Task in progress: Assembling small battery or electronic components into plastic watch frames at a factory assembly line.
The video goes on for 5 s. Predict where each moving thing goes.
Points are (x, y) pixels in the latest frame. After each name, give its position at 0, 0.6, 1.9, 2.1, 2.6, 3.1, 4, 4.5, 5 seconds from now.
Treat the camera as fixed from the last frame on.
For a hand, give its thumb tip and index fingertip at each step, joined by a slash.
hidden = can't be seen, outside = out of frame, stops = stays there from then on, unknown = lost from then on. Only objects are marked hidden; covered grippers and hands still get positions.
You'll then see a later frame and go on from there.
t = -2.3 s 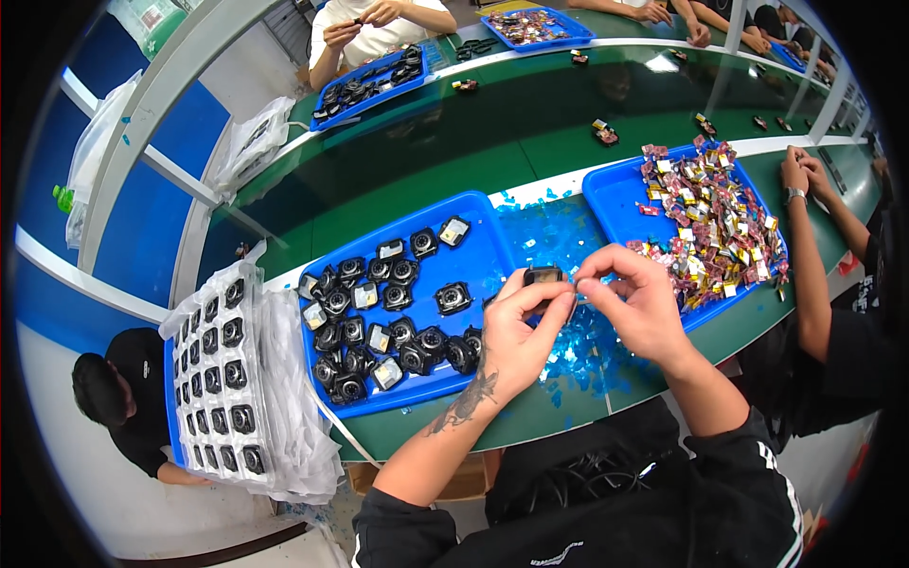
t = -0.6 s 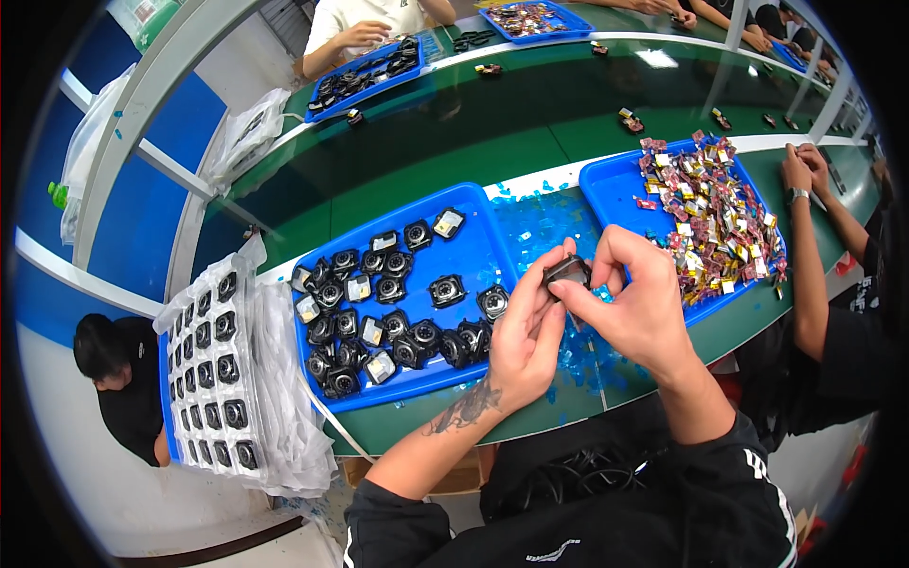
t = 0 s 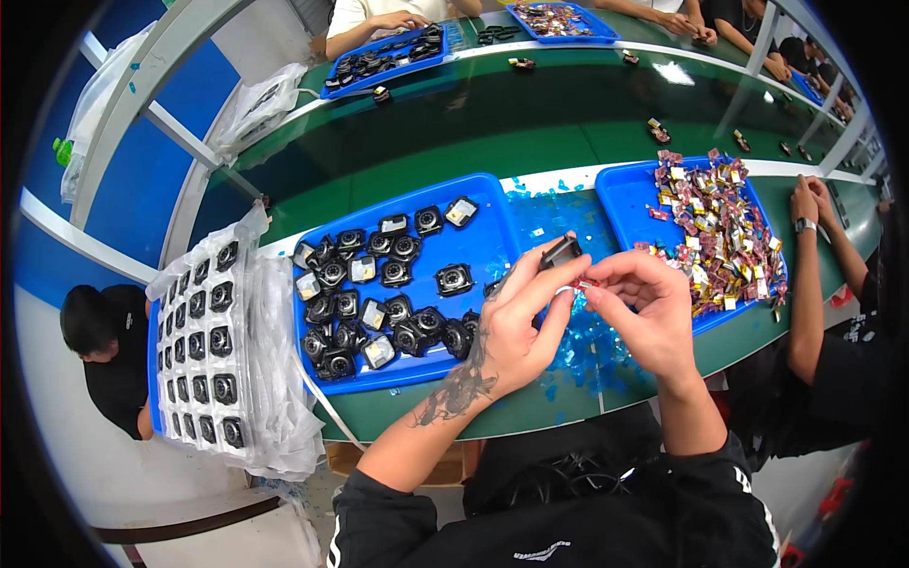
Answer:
black plastic watch frame: (561, 253) (576, 278) (562, 175) (546, 142) (594, 138) stops
red circuit board with battery: (579, 288) (594, 295) (561, 189) (533, 142) (584, 130) stops
black plastic watch frame: (453, 280) (453, 280) (453, 280) (476, 270) (532, 246) (548, 277) (540, 268) (558, 280) (561, 278)
red circuit board with battery: hidden hidden hidden hidden hidden hidden (605, 285) (600, 305) (604, 303)
left hand: (563, 289)/(583, 260) (572, 309)/(583, 289) (542, 275)/(537, 223) (474, 290)/(458, 261) (534, 266)/(521, 234) (547, 267)/(549, 253) (573, 301)/(574, 291) (588, 316)/(589, 303) (590, 318)/(587, 308)
right hand: (593, 294)/(590, 273) (608, 298)/(606, 287) (567, 185)/(572, 149) (542, 159)/(557, 134) (537, 228)/(523, 234) (675, 224)/(677, 211) (611, 282)/(597, 279) (611, 292)/(607, 296) (612, 294)/(609, 302)

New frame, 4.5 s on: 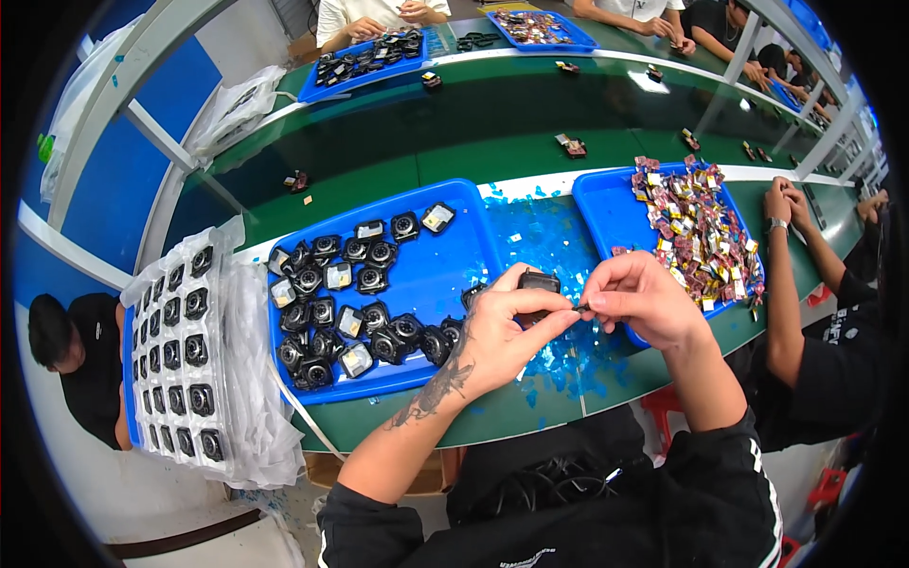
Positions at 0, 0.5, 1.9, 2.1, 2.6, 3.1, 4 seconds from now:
black plastic watch frame: (538, 284) (541, 282) (532, 285) (524, 272) (534, 271) (533, 278) (518, 265)
red circuit board with battery: (581, 308) (584, 307) (573, 307) (563, 280) (559, 282) (570, 296) (586, 340)
left hand: (569, 320)/(569, 306) (571, 322)/(567, 312) (563, 319)/(562, 303) (558, 299)/(557, 288) (536, 280)/(538, 243) (561, 312)/(562, 302) (537, 291)/(543, 276)
right hand: (593, 295)/(587, 299) (593, 297)/(590, 305) (579, 296)/(579, 296) (599, 278)/(602, 269) (601, 271)/(593, 254) (576, 298)/(567, 282) (603, 328)/(594, 315)

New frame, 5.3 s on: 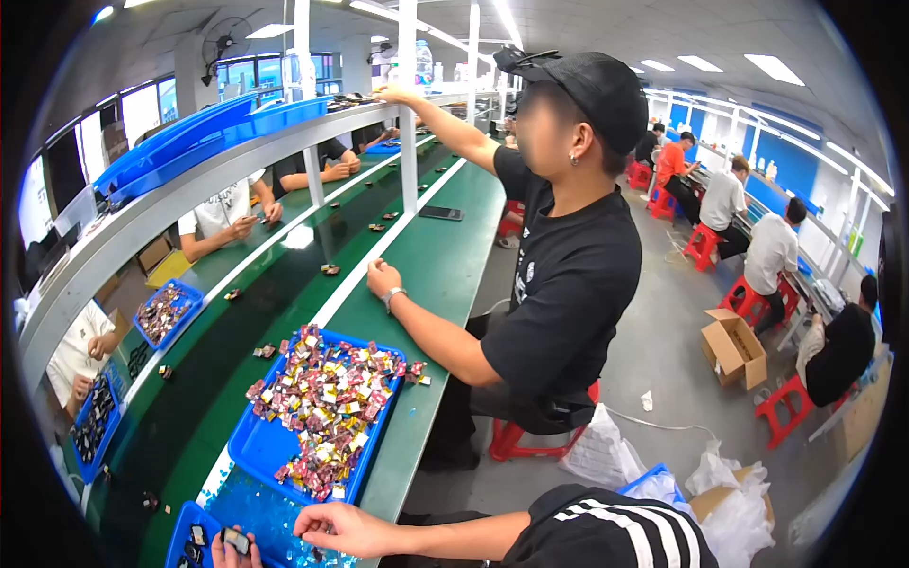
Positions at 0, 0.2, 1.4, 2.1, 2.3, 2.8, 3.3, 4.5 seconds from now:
black plastic watch frame: (236, 541) (237, 541) (245, 539) (249, 537) (252, 535) (251, 532) (250, 520) (258, 525)
left hand: (227, 545)/(221, 534) (263, 537)/(256, 520) (247, 548)/(236, 534) (253, 547)/(241, 530) (255, 545)/(244, 529) (262, 545)/(247, 526) (262, 535)/(246, 512) (265, 543)/(249, 522)
right hand: (304, 542)/(298, 537) (341, 535)/(335, 528) (262, 535)/(257, 529) (263, 540)/(258, 535) (265, 538)/(259, 534) (261, 540)/(255, 532) (263, 528)/(254, 519) (269, 527)/(270, 517)

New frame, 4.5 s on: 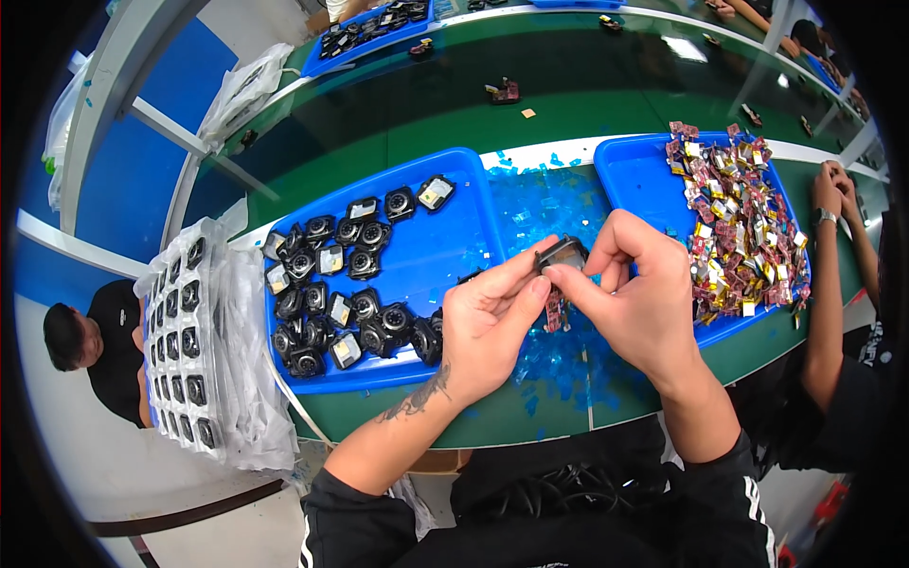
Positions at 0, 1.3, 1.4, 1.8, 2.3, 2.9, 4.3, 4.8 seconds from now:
black plastic watch frame: (561, 257) (526, 313) (537, 304) (531, 292) (523, 304) (421, 242) (574, 95) (574, 95)
red circuit board with battery: (554, 308) (560, 303) (555, 295) (558, 285) (542, 282) (431, 254) (554, 87) (554, 87)
black plastic watch frame: (435, 192) (435, 192) (435, 192) (435, 192) (435, 192) (435, 192) (429, 187) (503, 244)
left hand: (543, 286)/(544, 239) (573, 302)/(583, 285) (571, 303)/(582, 285) (561, 293)/(567, 241) (568, 295)/(549, 218) (487, 260)/(440, 208) (400, 225)/(379, 201) (497, 237)/(507, 218)
right hand: (573, 274)/(597, 269) (598, 301)/(605, 277) (589, 306)/(600, 280) (584, 287)/(606, 255) (587, 288)/(605, 240) (501, 241)/(486, 195) (452, 210)/(456, 201) (674, 238)/(675, 227)

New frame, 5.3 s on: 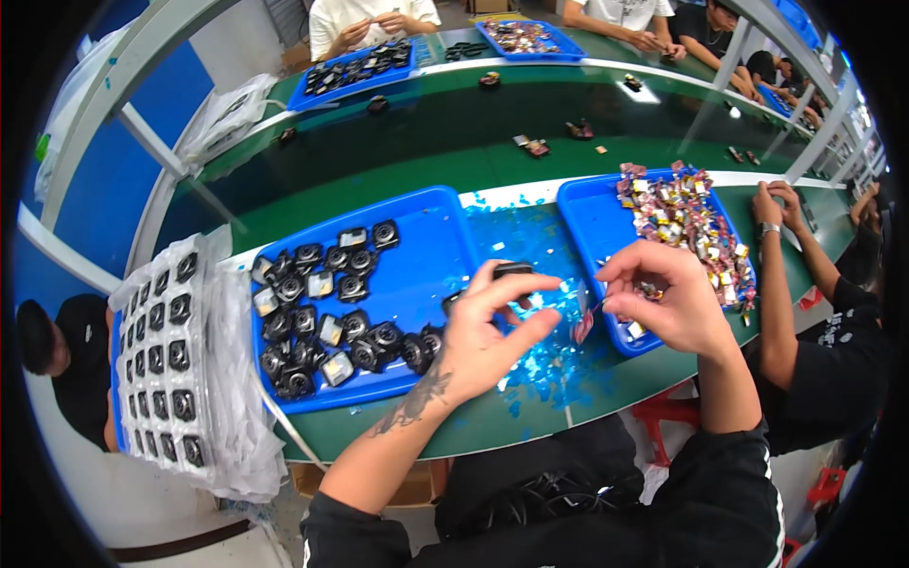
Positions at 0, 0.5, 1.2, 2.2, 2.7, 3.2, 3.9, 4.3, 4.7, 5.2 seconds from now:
black plastic watch frame: (513, 271) (522, 296) (510, 288) (518, 298) (506, 290) (547, 297) (562, 300) (554, 282) (550, 274) (559, 279)
red circuit board with battery: (584, 324) (561, 307) (556, 291) (563, 305) (556, 293) (573, 308) (536, 317) (558, 310) (548, 315) (543, 321)
left hand: (553, 323)/(553, 285) (556, 328)/(560, 315) (547, 312)/(552, 304) (554, 322)/(556, 307) (547, 306)/(551, 299) (565, 329)/(570, 324) (516, 306)/(522, 283) (540, 304)/(539, 255) (533, 308)/(535, 260) (534, 316)/(537, 266)
right hand: (607, 304)/(608, 286) (564, 306)/(575, 297) (580, 300)/(590, 286) (571, 294)/(577, 288) (581, 303)/(567, 285) (580, 304)/(578, 296) (552, 304)/(548, 292) (571, 307)/(573, 293) (552, 297)/(552, 287) (555, 299)/(567, 294)

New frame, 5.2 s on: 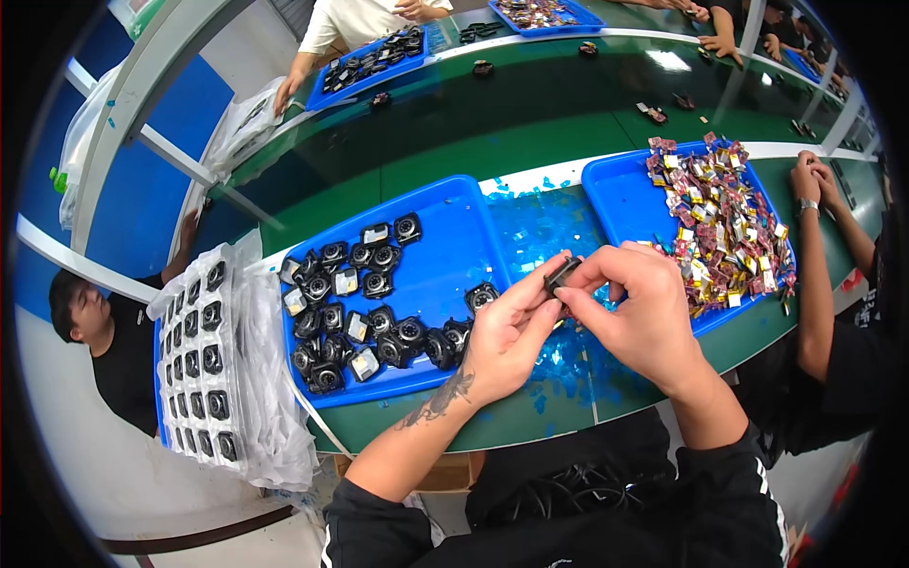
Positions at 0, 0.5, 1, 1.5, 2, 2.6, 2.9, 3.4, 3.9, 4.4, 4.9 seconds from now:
black plastic watch frame: (564, 275) (557, 262) (564, 289) (573, 280) (565, 279) (537, 269) (554, 281) (572, 292) (566, 281) (572, 292) (588, 294)
red circuit board with battery: (564, 312) (568, 300) (567, 312) (567, 299) (557, 304) (545, 288) (559, 302) (577, 316) (562, 321) (574, 334) (584, 346)
left hand: (556, 307)/(559, 254) (550, 294)/(567, 261) (568, 318)/(576, 297) (569, 311)/(575, 260) (568, 306)/(554, 240) (554, 287)/(515, 221) (564, 298)/(520, 224) (574, 323)/(538, 234) (564, 313)/(513, 231) (562, 316)/(509, 234) (562, 323)/(582, 298)
right hand: (576, 290)/(587, 284) (587, 308)/(589, 295) (594, 310)/(599, 294) (588, 300)/(610, 286) (574, 300)/(584, 254) (564, 260)/(557, 252) (576, 278)/(574, 270) (595, 303)/(587, 285) (619, 257)/(618, 245) (603, 305)/(604, 291) (602, 307)/(610, 302)

